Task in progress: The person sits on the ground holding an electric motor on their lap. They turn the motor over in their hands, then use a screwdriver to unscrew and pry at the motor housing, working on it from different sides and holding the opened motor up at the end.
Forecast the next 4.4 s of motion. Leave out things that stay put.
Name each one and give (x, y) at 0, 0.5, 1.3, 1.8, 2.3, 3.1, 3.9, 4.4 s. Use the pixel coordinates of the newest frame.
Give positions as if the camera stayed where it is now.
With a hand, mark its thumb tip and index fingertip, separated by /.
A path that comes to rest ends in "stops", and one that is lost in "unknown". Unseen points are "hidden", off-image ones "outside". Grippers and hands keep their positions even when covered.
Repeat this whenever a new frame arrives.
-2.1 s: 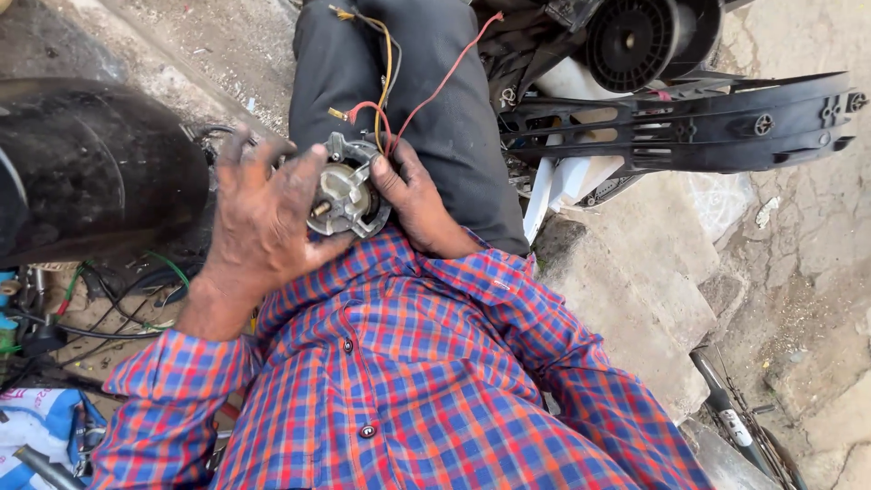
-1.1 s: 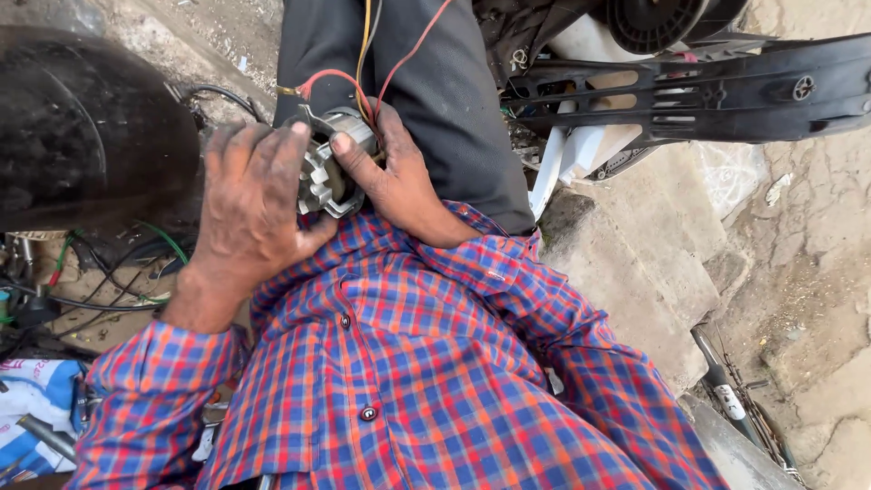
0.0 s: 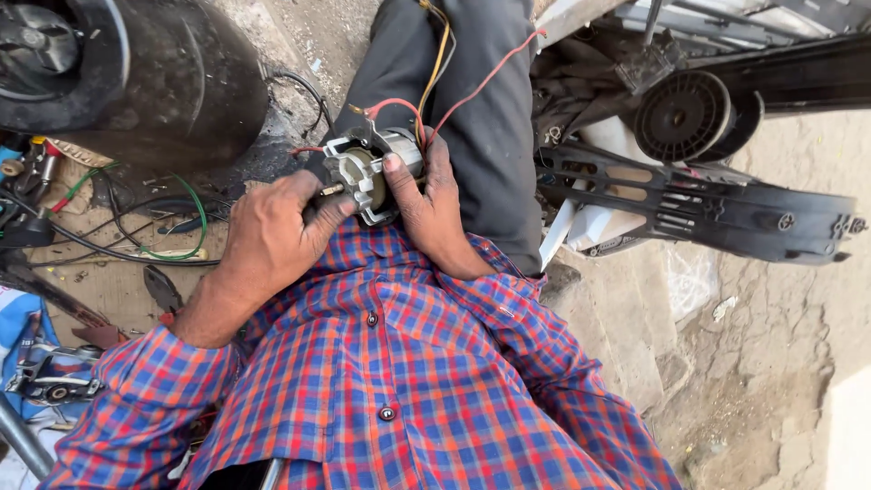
electric motor with wires: (373, 171) (379, 174) (437, 149) (447, 77) (397, 129) (393, 132) (420, 120) (423, 86)
red-handled pliers: (166, 299) (166, 299) (166, 299) (166, 299) (192, 296) (319, 234) (204, 279) (172, 298)
left hand: (350, 204)/(316, 204) (341, 199)/(318, 203) (282, 202)/(242, 144) (258, 322)/(206, 303) (237, 328)/(205, 300) (295, 243)/(306, 200) (219, 305)/(169, 263) (258, 326)/(233, 310)
right hand: (390, 159)/(405, 124) (399, 160)/(414, 123) (509, 119)/(465, 101) (504, 25)/(444, 13) (460, 85)/(400, 80) (444, 86)/(389, 76) (477, 89)/(432, 76) (425, 69)/(449, 22)

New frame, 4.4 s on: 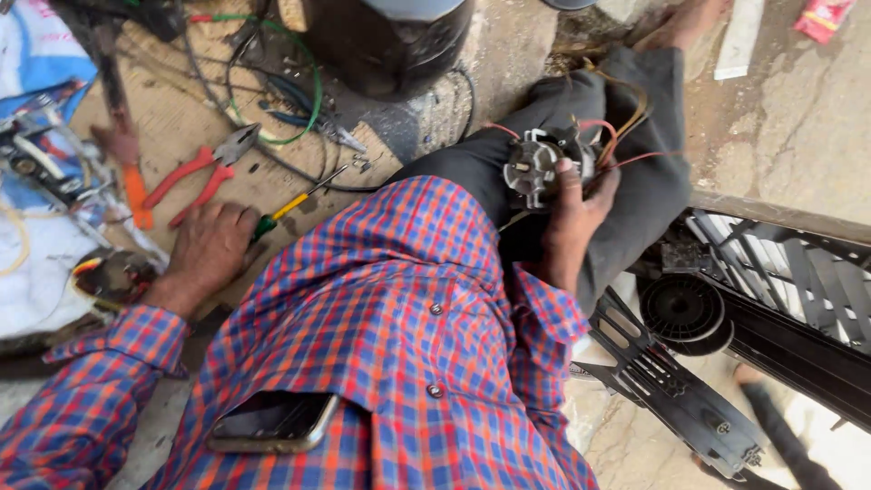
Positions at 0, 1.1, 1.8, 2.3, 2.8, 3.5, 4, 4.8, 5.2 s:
green and yellow screwdriver: (288, 208) (451, 167) (460, 162) (472, 157) (450, 157) (440, 138) (499, 133) (430, 184) (432, 187)
left hand: (258, 245)/(248, 216) (396, 195)/(414, 153) (409, 190)/(422, 148) (422, 180)/(449, 143) (421, 164)/(421, 154) (409, 127)/(404, 128) (427, 125)/(470, 120) (402, 198)/(409, 167) (397, 200)/(406, 169)
right hand: (565, 160)/(598, 141) (512, 198)/(588, 160) (502, 203)/(588, 164) (503, 203)/(588, 164) (505, 203)/(586, 169) (504, 194)/(580, 165) (508, 189)/(583, 159) (531, 179)/(584, 152) (535, 179)/(585, 153)

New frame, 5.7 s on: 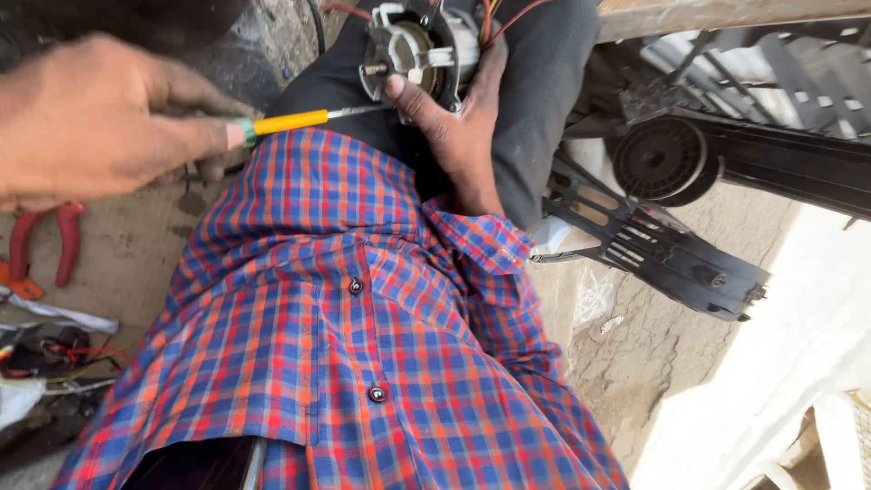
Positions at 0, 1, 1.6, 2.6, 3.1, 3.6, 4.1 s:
electric motor with wires: (422, 57) (429, 50) (431, 45) (442, 47) (444, 51) (440, 49) (449, 59)
green and yellow screwdriver: (275, 125) (311, 106) (307, 114) (325, 114) (321, 117) (310, 112) (160, 164)
left hand: (231, 147)/(228, 132) (245, 142)/(270, 102) (244, 164)/(271, 128) (264, 165)/(257, 151) (261, 149)/(272, 113) (286, 125)/(272, 102) (150, 208)/(122, 172)
right hand: (395, 84)/(478, 11) (404, 67)/(489, 7) (408, 65)/(484, 0) (418, 70)/(493, 3) (419, 66)/(498, 0) (419, 72)/(496, 11) (463, 82)/(490, 16)

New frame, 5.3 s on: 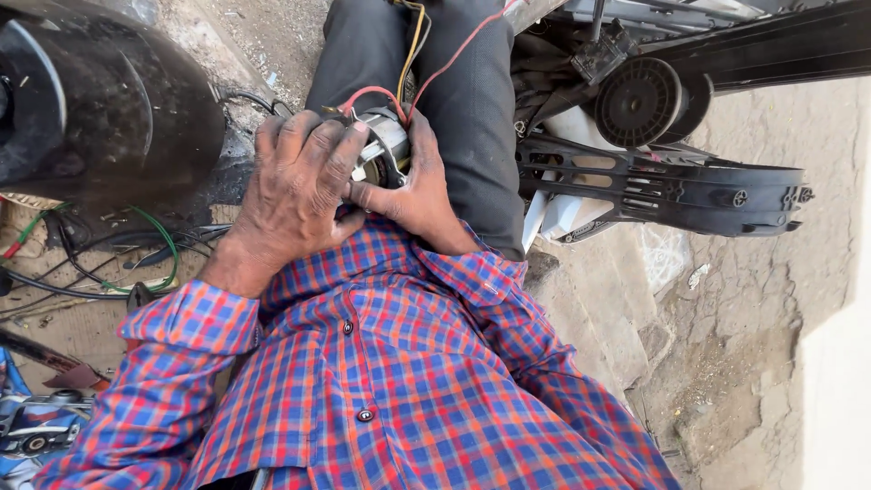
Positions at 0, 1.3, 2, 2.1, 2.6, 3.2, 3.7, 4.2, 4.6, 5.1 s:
electric motor with wires: (370, 150) (322, 142) (406, 178) (411, 178) (405, 171) (405, 181) (412, 186) (411, 177) (422, 172) (418, 175)
left hand: (360, 214)/(359, 128) (251, 186)/(294, 120) (363, 265)/(351, 155) (389, 275)/(349, 157) (391, 244)/(302, 139) (394, 251)/(315, 164) (385, 272)/(330, 142) (391, 260)/(320, 134) (393, 258)/(319, 125) (370, 251)/(329, 128)
right hand: (349, 190)/(391, 109) (442, 197)/(460, 92) (430, 237)/(405, 131) (436, 236)/(400, 128) (433, 225)/(392, 119) (433, 234)/(386, 116) (437, 262)/(405, 117) (422, 243)/(410, 117) (441, 233)/(415, 122) (432, 242)/(426, 123)

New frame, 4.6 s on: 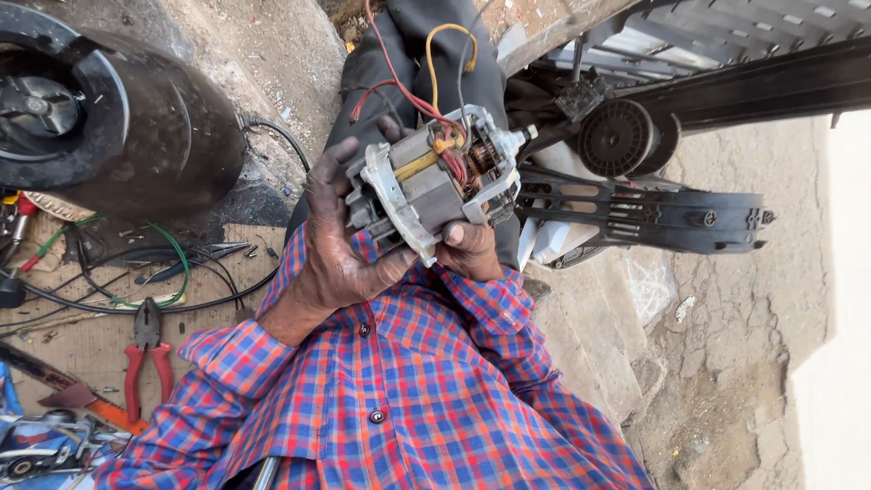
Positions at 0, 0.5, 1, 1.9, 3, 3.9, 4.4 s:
electric motor with wires: (435, 184) (431, 187) (423, 190) (301, 148) (303, 149) (325, 161) (321, 171)
left hand: (411, 256)/(349, 141) (391, 250)/(354, 146) (377, 260)/(353, 145) (305, 186)/(293, 134) (318, 188)/(270, 113) (345, 217)/(260, 90) (326, 235)/(280, 98)
right hand: (452, 237)/(427, 144) (444, 246)/(436, 146) (412, 252)/(416, 148) (339, 224)/(365, 144) (383, 207)/(354, 153) (401, 187)/(367, 167) (397, 209)/(356, 182)

